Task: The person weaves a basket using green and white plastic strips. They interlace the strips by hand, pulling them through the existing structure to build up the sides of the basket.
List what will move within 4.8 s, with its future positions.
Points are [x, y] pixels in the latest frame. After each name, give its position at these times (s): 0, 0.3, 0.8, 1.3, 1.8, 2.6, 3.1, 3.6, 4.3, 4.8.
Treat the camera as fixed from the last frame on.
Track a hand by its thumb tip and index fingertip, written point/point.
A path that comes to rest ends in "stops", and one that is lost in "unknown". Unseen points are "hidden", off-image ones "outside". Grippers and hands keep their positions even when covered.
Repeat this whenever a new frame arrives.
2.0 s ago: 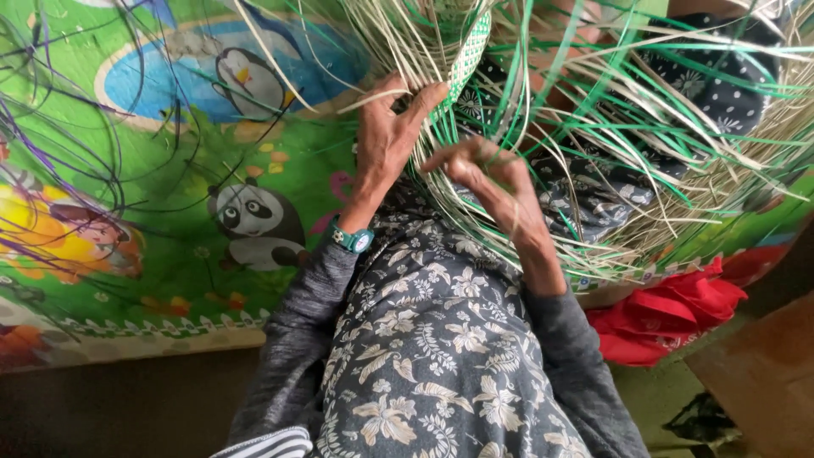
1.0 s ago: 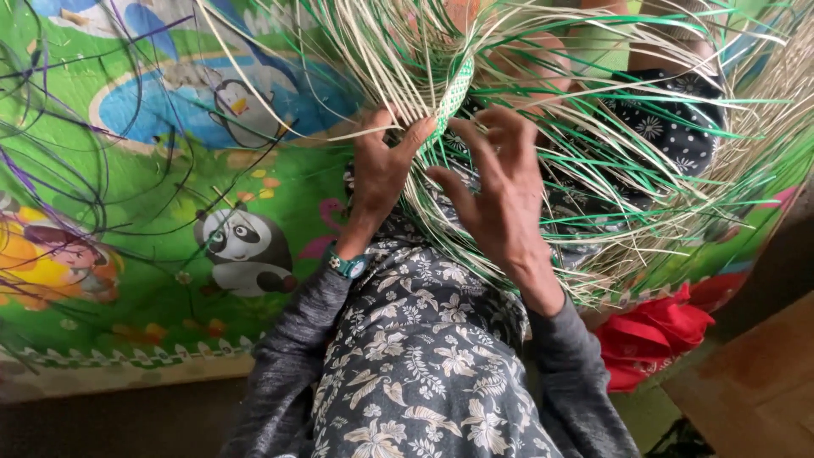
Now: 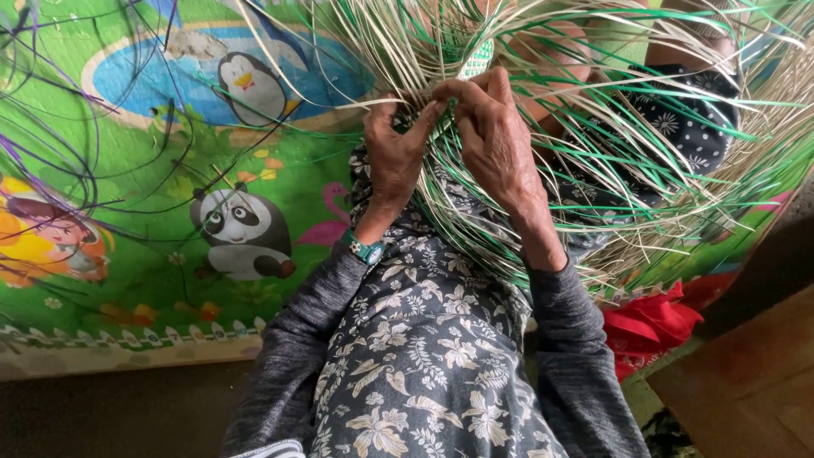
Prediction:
green and white partly woven basket with loose strips: [466, 66] [462, 56] [459, 53] [459, 54] [464, 56] [454, 79] [465, 82] [474, 83] [473, 79] [482, 86]
left hand: [437, 102]/[420, 117] [438, 108]/[418, 104] [443, 109]/[439, 105] [444, 113]/[435, 98] [439, 109]/[419, 86] [425, 101]/[409, 73] [446, 92]/[435, 110] [463, 97]/[447, 100] [464, 94]/[450, 88] [476, 99]/[468, 89]
right hand: [461, 104]/[434, 94] [444, 102]/[430, 95] [446, 92]/[440, 90] [452, 91]/[456, 89] [442, 116]/[440, 98] [807, 125]/[809, 88] [468, 131]/[469, 120] [504, 105]/[484, 110] [511, 93]/[518, 93] [419, 183]/[422, 192]

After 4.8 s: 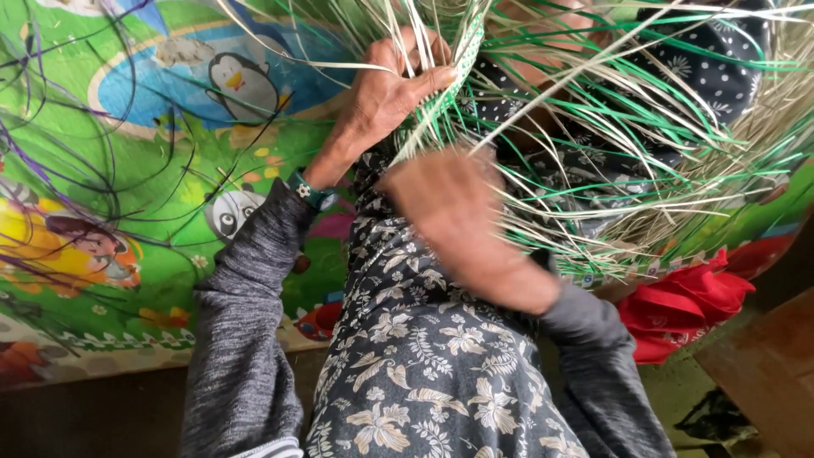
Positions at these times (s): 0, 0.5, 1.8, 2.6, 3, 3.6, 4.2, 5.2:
green and white partly woven basket with loose strips: [460, 57] [435, 58] [441, 64] [444, 64] [440, 62] [433, 63] [427, 49] [426, 42]
left hand: [455, 72]/[447, 62] [385, 116]/[369, 80] [397, 111]/[397, 112] [396, 124]/[396, 131] [398, 118]/[394, 131] [390, 110]/[387, 130] [386, 116]/[396, 121] [394, 114]/[394, 112]
right hand: [400, 168]/[403, 177] [334, 211]/[326, 180] [441, 122]/[454, 154] [414, 122]/[451, 145] [418, 128]/[428, 144] [495, 132]/[489, 126] [408, 108]/[388, 103] [405, 112]/[392, 95]

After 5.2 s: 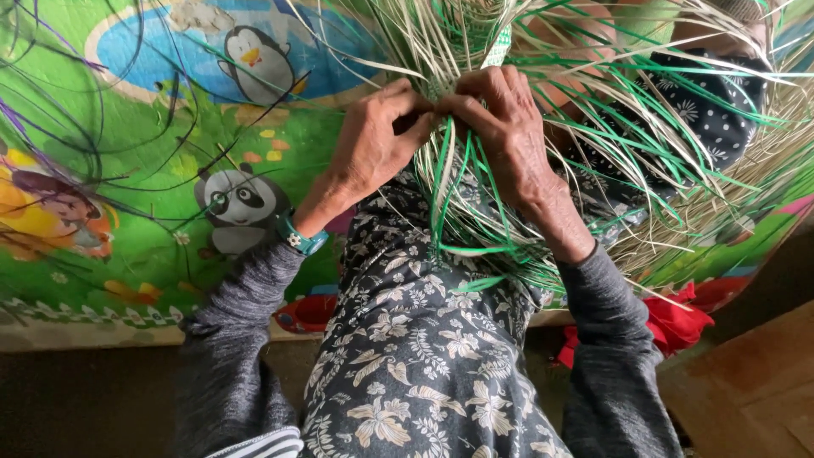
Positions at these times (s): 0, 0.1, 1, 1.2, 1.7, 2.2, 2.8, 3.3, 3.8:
green and white partly woven basket with loose strips: [483, 51] [483, 48] [486, 55] [483, 64] [484, 62] [484, 66] [484, 76] stops
left hand: [438, 116]/[437, 113] [436, 116]/[434, 115] [433, 123]/[444, 114] [429, 116]/[443, 124] [439, 127]/[435, 122] [440, 122]/[446, 124] [448, 134]/[449, 131] [434, 128]/[442, 121] [442, 133]/[446, 120]
right hand: [449, 115]/[443, 97] [446, 111]/[438, 94] [444, 122]/[437, 108] [446, 132]/[429, 122] [450, 121]/[441, 108] [442, 138]/[442, 131] [453, 123]/[452, 128] [456, 131]/[456, 131] [450, 134]/[449, 125]

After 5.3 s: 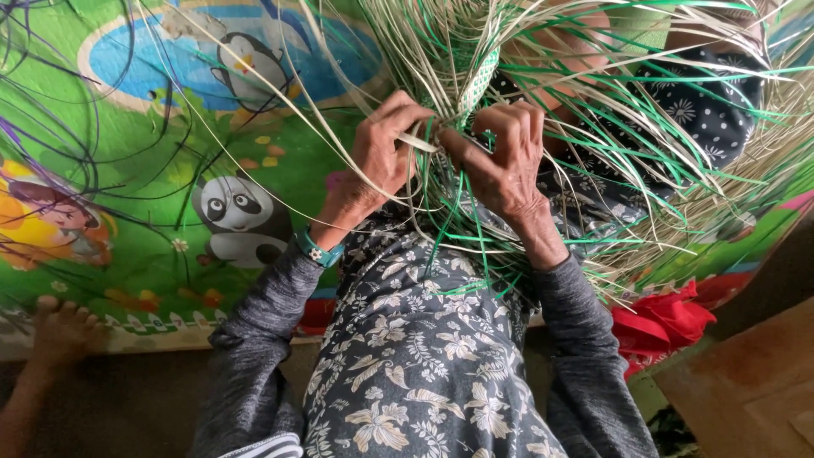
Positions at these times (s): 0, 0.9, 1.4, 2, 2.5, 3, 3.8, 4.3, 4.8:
green and white partly woven basket with loose strips: [472, 79] [474, 80] [473, 63] [472, 67] [474, 78] [478, 68] [479, 63] [468, 70] [475, 69]
left hand: [428, 128]/[436, 119] [430, 130]/[444, 115] [443, 124]/[444, 108] [427, 131]/[433, 118] [449, 117]/[452, 115] [454, 120]/[439, 120] [462, 105]/[465, 87] [332, 16]/outside unknown
right hand: [451, 129]/[446, 123] [451, 131]/[455, 134] [458, 96]/[449, 96] [438, 103]/[470, 94] [467, 136]/[460, 138] [472, 90]/[457, 80] [437, 147]/[451, 136] [485, 194]/[483, 203] [642, 268]/[738, 295]

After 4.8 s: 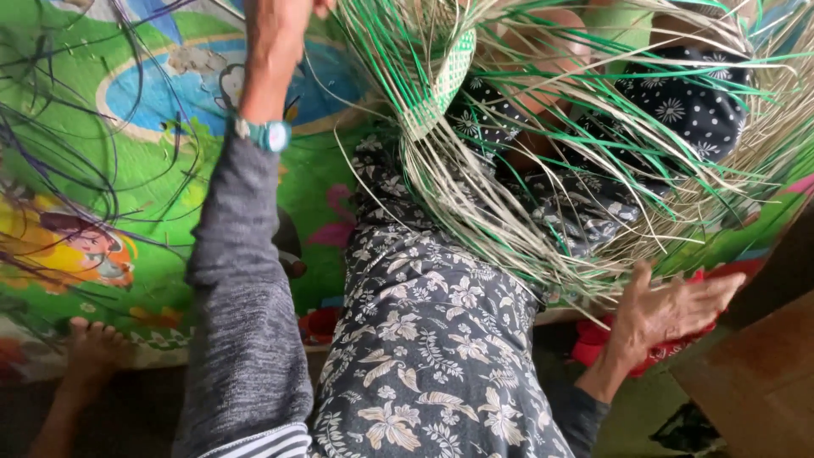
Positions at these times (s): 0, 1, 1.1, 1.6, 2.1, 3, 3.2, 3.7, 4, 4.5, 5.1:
green and white partly woven basket with loose strips: [446, 72] [457, 68] [460, 67] [477, 72] [464, 74] [467, 70] [465, 71] [463, 81] [467, 71] [466, 59] [469, 51]
right hand: [638, 258]/[735, 279] [440, 97]/[460, 96] [440, 98]/[459, 92] [452, 113]/[462, 118] [342, 201]/[319, 176] [441, 144]/[450, 102] [451, 145]/[459, 104] [486, 166]/[502, 162] [463, 121]/[459, 96] [467, 104]/[447, 90] [430, 110]/[426, 96]

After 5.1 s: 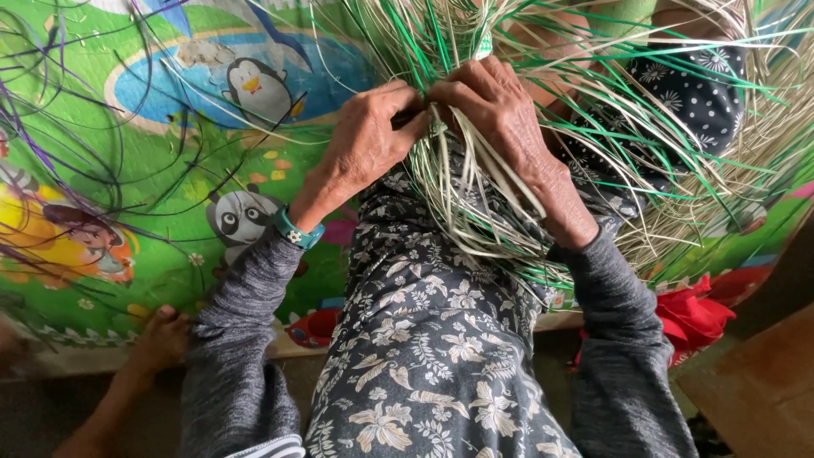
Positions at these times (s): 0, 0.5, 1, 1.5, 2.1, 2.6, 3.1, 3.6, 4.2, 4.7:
green and white partly woven basket with loose strips: [471, 51] [466, 64] [464, 69] [460, 75] [459, 70] [455, 85] [457, 75] [457, 84] [453, 86] [458, 78]
left hand: [433, 116]/[426, 118] [425, 124]/[424, 124] [438, 129]/[434, 136] [428, 139]/[429, 139] [402, 137]/[420, 129] [423, 134]/[424, 132] [428, 144]/[428, 138] [425, 139]/[427, 139] [412, 140]/[421, 127] [431, 143]/[431, 131]
right hand: [432, 108]/[428, 94] [438, 128]/[431, 122] [433, 133]/[427, 123] [438, 126]/[430, 125] [432, 117]/[426, 109] [440, 136]/[430, 138] [433, 111]/[428, 116] [437, 121]/[436, 125] [429, 140]/[427, 136] [418, 121]/[433, 103]

